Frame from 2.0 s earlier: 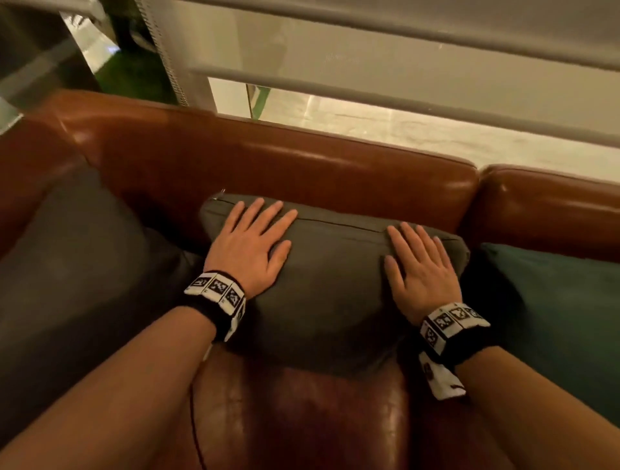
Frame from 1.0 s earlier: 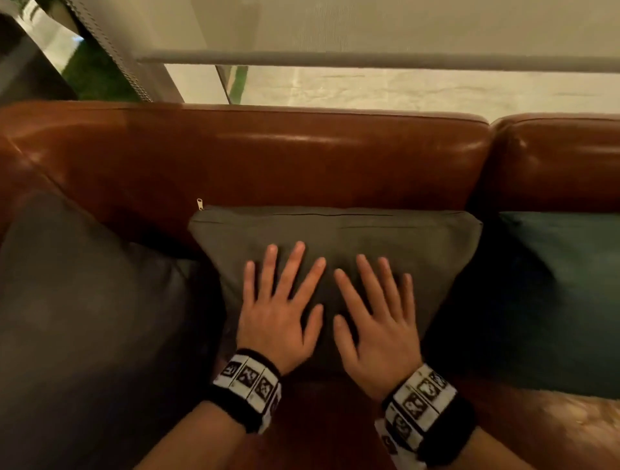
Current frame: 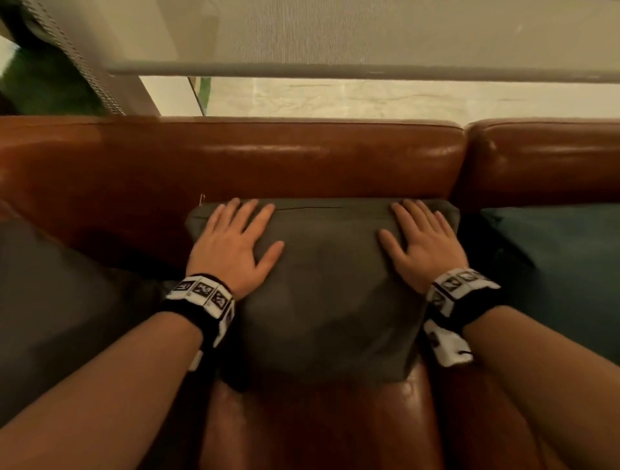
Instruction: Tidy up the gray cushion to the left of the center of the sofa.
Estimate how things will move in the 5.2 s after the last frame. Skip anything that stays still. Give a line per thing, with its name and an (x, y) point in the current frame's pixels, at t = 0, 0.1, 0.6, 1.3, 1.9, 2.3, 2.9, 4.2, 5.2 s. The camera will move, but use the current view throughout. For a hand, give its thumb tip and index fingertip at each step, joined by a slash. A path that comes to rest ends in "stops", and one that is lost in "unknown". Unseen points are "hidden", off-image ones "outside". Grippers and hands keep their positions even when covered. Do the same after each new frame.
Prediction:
gray zippered cushion: (325, 289) (327, 292) (327, 289) (329, 301) (319, 288) (329, 300) (325, 292) (323, 299) (323, 294)
left hand: (281, 243)/(270, 211) (274, 243)/(258, 211) (302, 239)/(303, 206) (334, 293)/(335, 254) (248, 379)/(237, 359) (302, 267)/(302, 228) (330, 254)/(326, 217) (196, 234)/(197, 234) (196, 258)/(200, 257)
right hand: (375, 236)/(385, 206) (392, 237)/(400, 208) (393, 278)/(391, 234) (365, 247)/(365, 206) (360, 235)/(358, 204) (311, 270)/(303, 234) (374, 330)/(377, 290) (447, 230)/(449, 228) (457, 244)/(433, 256)

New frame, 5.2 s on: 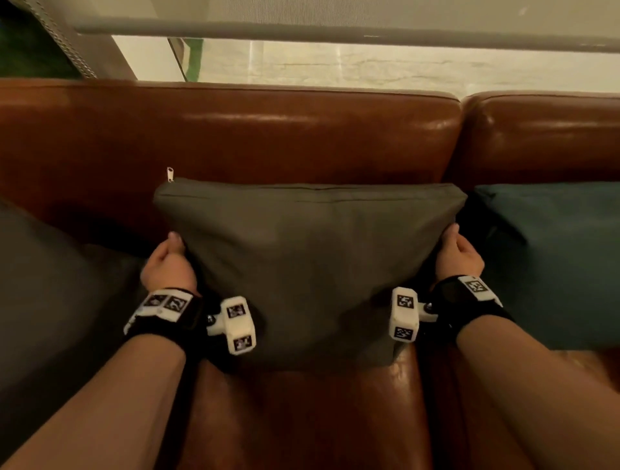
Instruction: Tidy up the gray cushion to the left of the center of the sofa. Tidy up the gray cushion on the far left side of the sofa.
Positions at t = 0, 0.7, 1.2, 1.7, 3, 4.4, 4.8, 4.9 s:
gray zippered cushion: (310, 271) (312, 265) (310, 266) (311, 264) (303, 258) outside stops
gray zippered cushion: (53, 305) (53, 305) (53, 305) (53, 305) (53, 305) outside outside outside
left hand: (176, 232)/(182, 233) (175, 244)/(188, 250) (162, 267)/(180, 268) (207, 313)/(204, 318) (287, 240)/(278, 196) outside outside outside
right hand: (450, 221)/(425, 233) (446, 237)/(424, 246) (432, 255)/(425, 258) (414, 294)/(416, 291) (305, 260)/(305, 215) outside/(31, 223) outside outside

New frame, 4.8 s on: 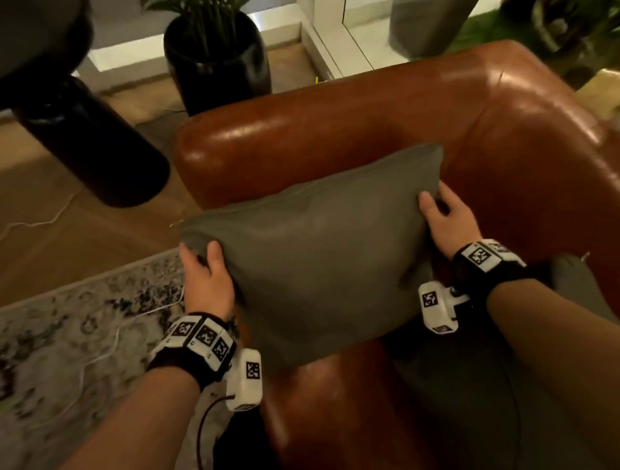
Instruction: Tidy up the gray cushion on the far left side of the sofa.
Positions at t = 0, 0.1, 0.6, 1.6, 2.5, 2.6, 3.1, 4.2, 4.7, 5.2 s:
gray zippered cushion: (325, 260) (321, 258) (326, 250) (329, 249) (315, 253) (313, 253) (335, 252) (326, 252) (322, 257) (306, 262)
left hand: (215, 238)/(189, 228) (203, 244)/(165, 236) (271, 213)/(252, 184) (279, 206)/(275, 179) (314, 387)/(333, 364) (320, 404)/(343, 389) (216, 234)/(207, 220) (299, 240)/(291, 203) (288, 247)/(278, 209) (245, 240)/(235, 212)
right hand: (424, 190)/(432, 178) (419, 192)/(437, 175) (389, 188)/(398, 151) (402, 207)/(420, 172) (355, 201)/(339, 175) (347, 201)/(335, 172) (301, 350)/(269, 335) (396, 292)/(416, 280) (380, 239)/(395, 208) (331, 203)/(327, 173)

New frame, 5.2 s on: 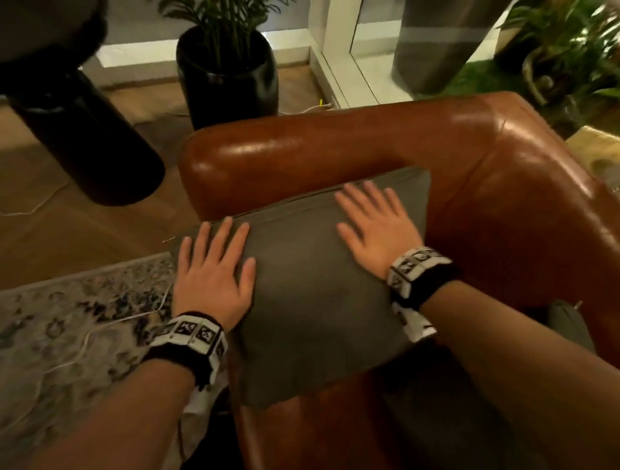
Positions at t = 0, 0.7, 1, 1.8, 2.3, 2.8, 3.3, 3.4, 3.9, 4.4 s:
gray zippered cushion: (310, 286) (325, 282) (325, 278) (328, 281) (327, 280) (326, 274) (321, 279) (322, 278) (324, 279) (328, 268)
left hand: (248, 258)/(240, 227) (200, 245)/(202, 238) (195, 252)/(195, 242) (181, 249)/(186, 237) (205, 267)/(209, 266) (212, 287)/(211, 282) (239, 345)/(234, 342) (235, 354)/(233, 347) (241, 371)/(235, 365) (325, 287)/(325, 246)
right hand: (339, 228)/(336, 197) (449, 205)/(450, 206) (454, 198)/(456, 199) (470, 208)/(482, 189) (451, 229)/(446, 229) (442, 250)/(439, 246) (428, 305)/(427, 300) (434, 305)/(434, 298) (430, 323)/(432, 321) (330, 296)/(334, 255)

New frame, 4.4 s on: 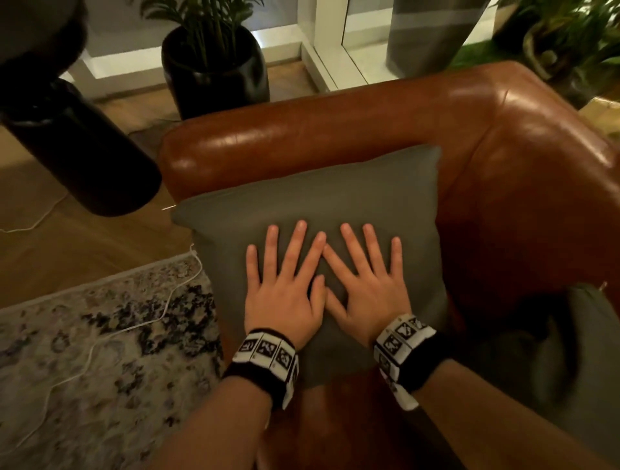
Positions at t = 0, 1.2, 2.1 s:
gray zippered cushion: (320, 262) (319, 274) (330, 273)
left hand: (317, 282)/(314, 237) (176, 211)/(191, 242) (250, 224)/(245, 196)
right hand: (324, 292)/(325, 247) (443, 148)/(442, 172) (399, 190)/(397, 162)

